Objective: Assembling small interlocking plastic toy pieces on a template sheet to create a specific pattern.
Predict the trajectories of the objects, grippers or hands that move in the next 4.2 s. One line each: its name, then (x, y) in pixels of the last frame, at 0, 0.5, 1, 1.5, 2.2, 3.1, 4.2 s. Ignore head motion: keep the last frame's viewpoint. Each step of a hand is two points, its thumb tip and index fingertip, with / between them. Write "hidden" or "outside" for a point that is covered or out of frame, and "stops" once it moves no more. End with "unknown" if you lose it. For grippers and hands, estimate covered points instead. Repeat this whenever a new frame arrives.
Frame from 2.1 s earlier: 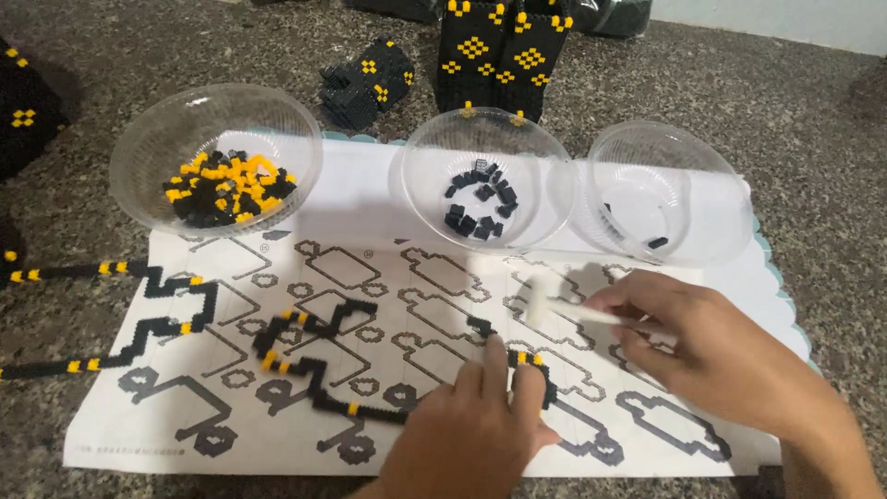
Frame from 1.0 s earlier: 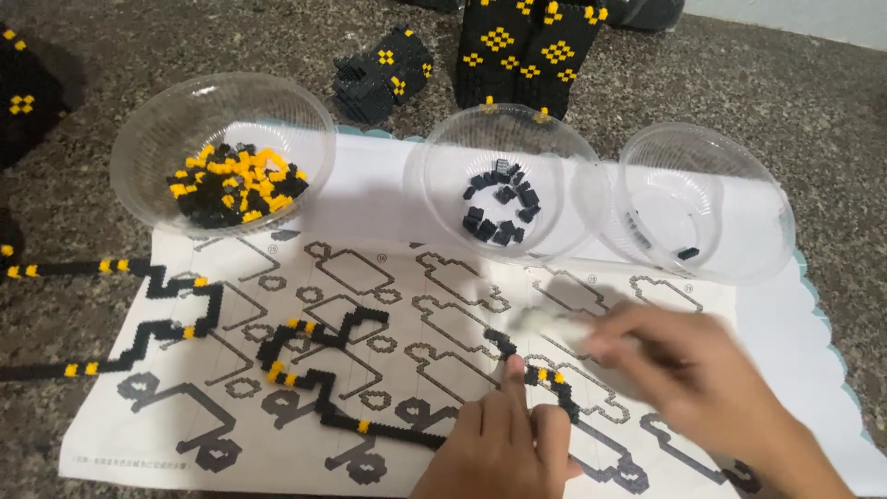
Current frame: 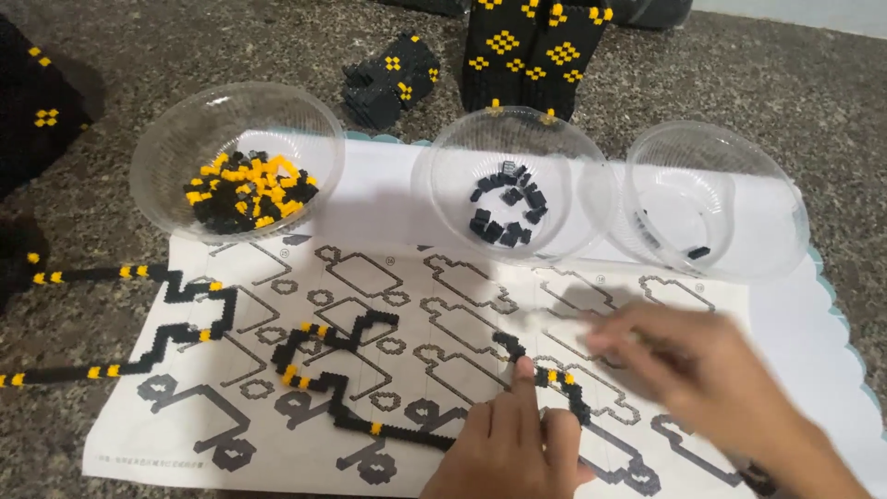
small white plastic mallet: (571, 330) (608, 322) stops
open black and yellow brick outline: (430, 439) (460, 438) (472, 435) stops
left hand: (610, 428)/(538, 450) (597, 423)/(569, 457) (368, 166)/(388, 180) (258, 125)/(265, 154) (213, 201)/(263, 172) (256, 185)/(305, 174) (226, 170)/(273, 131)
right hand: (605, 352)/(585, 348) (656, 329)/(639, 319) (645, 321)/(620, 312) (662, 306)/(640, 293) (674, 289)/(652, 281) stops

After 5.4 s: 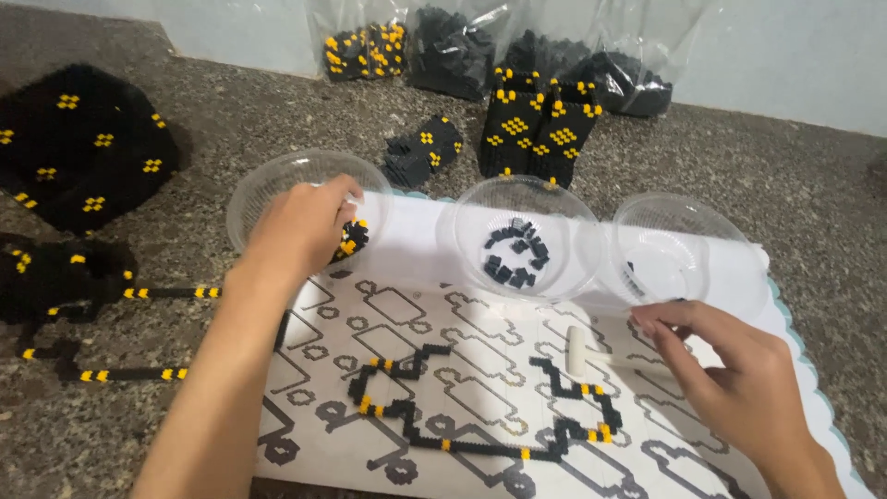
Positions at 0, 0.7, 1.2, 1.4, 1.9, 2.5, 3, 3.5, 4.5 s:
open black and yellow brick outline: (485, 449) (485, 449) (485, 449) (485, 449) (485, 449) (484, 452) (486, 447) (502, 446) (501, 435)
tiny yellow brick: hidden hidden (354, 185) (418, 238) (452, 288) (488, 341) (508, 325) (485, 342) (517, 316)
left hand: (347, 207)/(355, 200) (350, 191)/(362, 192) (349, 185)/(358, 187) (412, 249)/(426, 222) (483, 347)/(496, 310) (438, 352)/(456, 342) (444, 346)/(458, 343) (461, 355)/(473, 323) (465, 346)/(477, 346)
right hand: (655, 330)/(638, 322) (655, 331)/(639, 324) (641, 331)/(628, 320) (578, 332)/(562, 306) (488, 345)/(495, 333) (497, 344)/(485, 336) (520, 331)/(505, 321) (494, 350)/(478, 338) (529, 328)/(517, 309)

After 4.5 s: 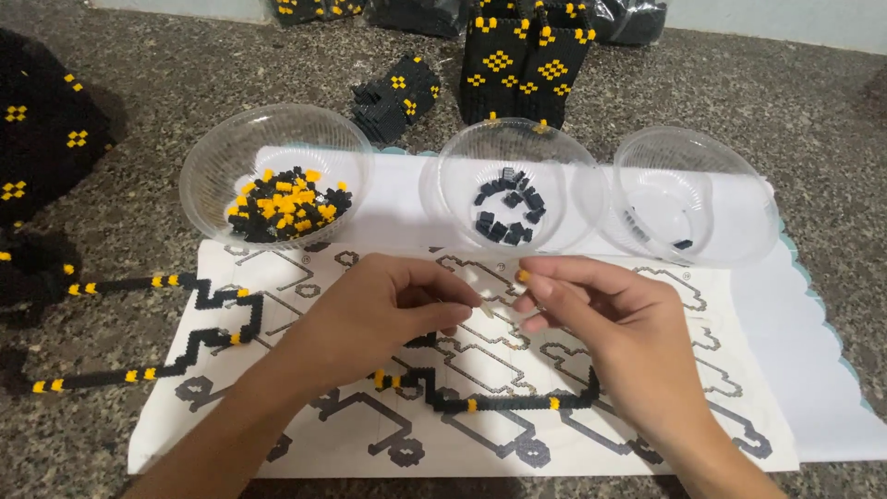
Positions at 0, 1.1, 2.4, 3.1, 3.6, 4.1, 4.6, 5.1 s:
small white plastic mallet: (636, 320) (636, 320) (636, 320) (636, 320) (620, 312) (612, 308) (517, 326) (508, 310)
open black and yellow brick outline: (513, 403) (512, 395) (516, 401) (514, 403) (502, 407) (521, 431) (520, 431) (514, 432)
tiny yellow brick: (523, 276) (486, 304) (488, 303) (489, 305) (475, 308) (461, 335) (460, 336) (453, 337)
left hand: (466, 313)/(480, 312) (469, 308)/(470, 278) (474, 308)/(469, 275) (475, 309)/(466, 278) (463, 311)/(459, 289) (450, 344)/(459, 321) (420, 323)/(443, 323) (405, 318)/(425, 323)
right hand: (537, 287)/(521, 268) (498, 316)/(501, 309) (502, 313)/(498, 295) (504, 316)/(498, 283) (533, 307)/(517, 269) (671, 333)/(652, 299) (594, 335)/(561, 339) (564, 329)/(546, 328)

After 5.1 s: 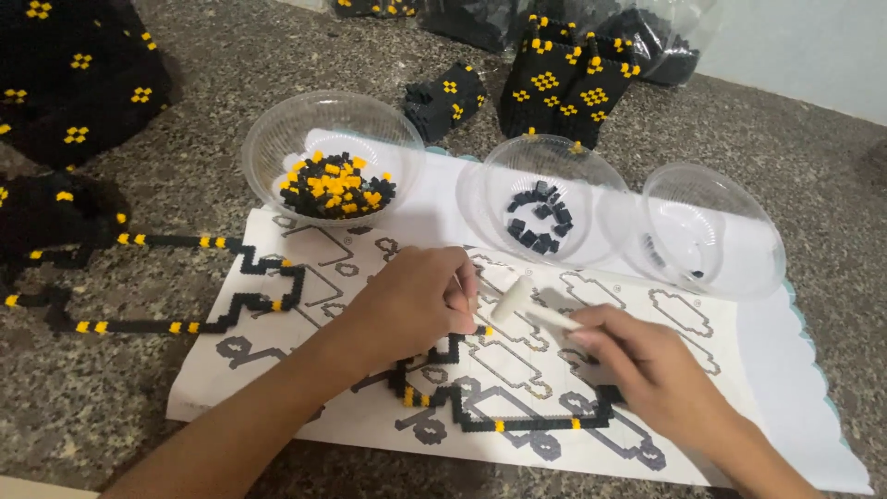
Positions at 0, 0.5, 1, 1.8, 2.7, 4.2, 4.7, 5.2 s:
small white plastic mallet: (541, 312) (517, 321) (540, 310) (529, 328) (515, 343) (755, 313) stops
open black and yellow brick outline: (536, 424) (538, 423) (539, 423) (538, 426) (535, 429) (519, 388) (528, 392) (547, 393)
tiny yellow brick: (488, 330) (490, 331) (493, 331) (493, 330) hidden (484, 296) (495, 302) (521, 304)
left hand: (444, 307)/(464, 314) (466, 324)/(465, 311) (468, 324)/(469, 310) (470, 324)/(469, 308) (469, 325)/(470, 311) (461, 296)/(478, 289) (470, 312)/(483, 297) (489, 312)/(507, 287)
right hand: (586, 337)/(567, 334) (559, 359)/(534, 313) (596, 347)/(574, 307) (581, 374)/(567, 326) (559, 387)/(541, 333) outside outside/(874, 496) (629, 330)/(616, 290)

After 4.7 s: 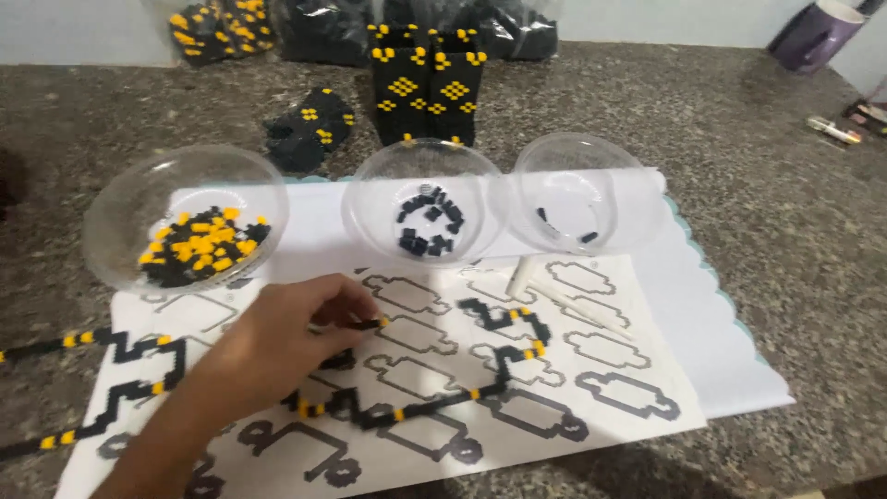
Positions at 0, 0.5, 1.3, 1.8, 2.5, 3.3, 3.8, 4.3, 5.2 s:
open black and yellow brick outline: (435, 405) (434, 407) (441, 396) (438, 390) (439, 394) (428, 412) (423, 415) (384, 414) (432, 416)
tiny yellow brick: (384, 323) (392, 323) (398, 310) (396, 304) (396, 308) (387, 319) (382, 322) (389, 321) (390, 323)
left hand: (359, 340)/(370, 322) (363, 340)/(373, 310) (360, 329)/(372, 300) (357, 323)/(366, 295) (357, 326)/(367, 296) (369, 336)/(374, 325) (379, 303)/(362, 330) (374, 304)/(385, 317) (381, 302)/(379, 321)
right hand: (722, 438)/(698, 434) (508, 318)/(492, 281) (520, 296)/(506, 293) (521, 299)/(507, 292) (518, 307)/(503, 293) (494, 313)/(490, 308) (212, 197)/(220, 205) (220, 201)/(194, 214) (219, 204)/(187, 214)

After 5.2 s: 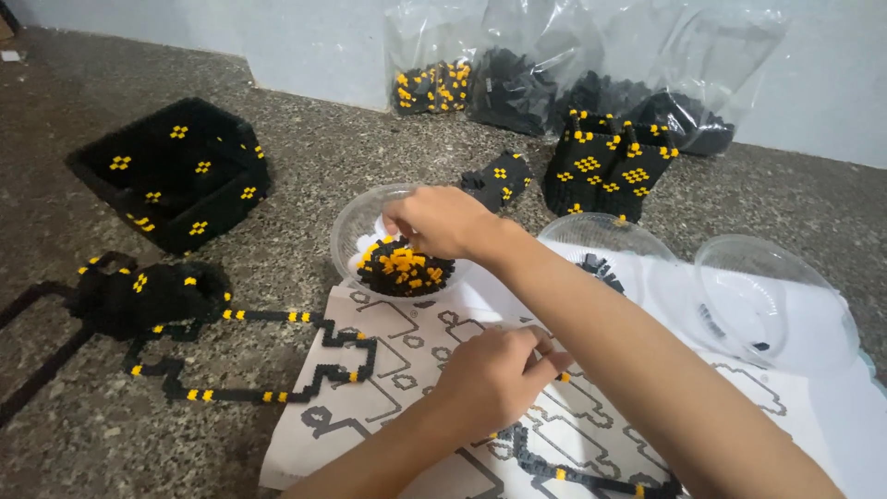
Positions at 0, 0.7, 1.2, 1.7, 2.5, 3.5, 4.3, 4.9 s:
open black and yellow brick outline: (599, 482) (598, 473) (595, 470) (599, 468) (611, 463) (623, 468) (625, 470) (632, 470)
tiny yellow brick: (564, 377) (561, 370) (560, 368) (563, 365) (580, 365) (585, 372) (592, 379) (602, 383)
tiny black brick: hidden hidden hidden hidden (672, 348) (604, 394) (589, 401) (595, 385)
left hand: (564, 356)/(549, 371) (561, 351)/(546, 363) (567, 351)/(543, 350) (559, 352)/(550, 366) (577, 368)/(576, 376) (580, 376)/(586, 375) (584, 380)/(589, 369) (597, 384)/(602, 387)
right hand: (420, 230)/(395, 233) (798, 423)/outside unknown

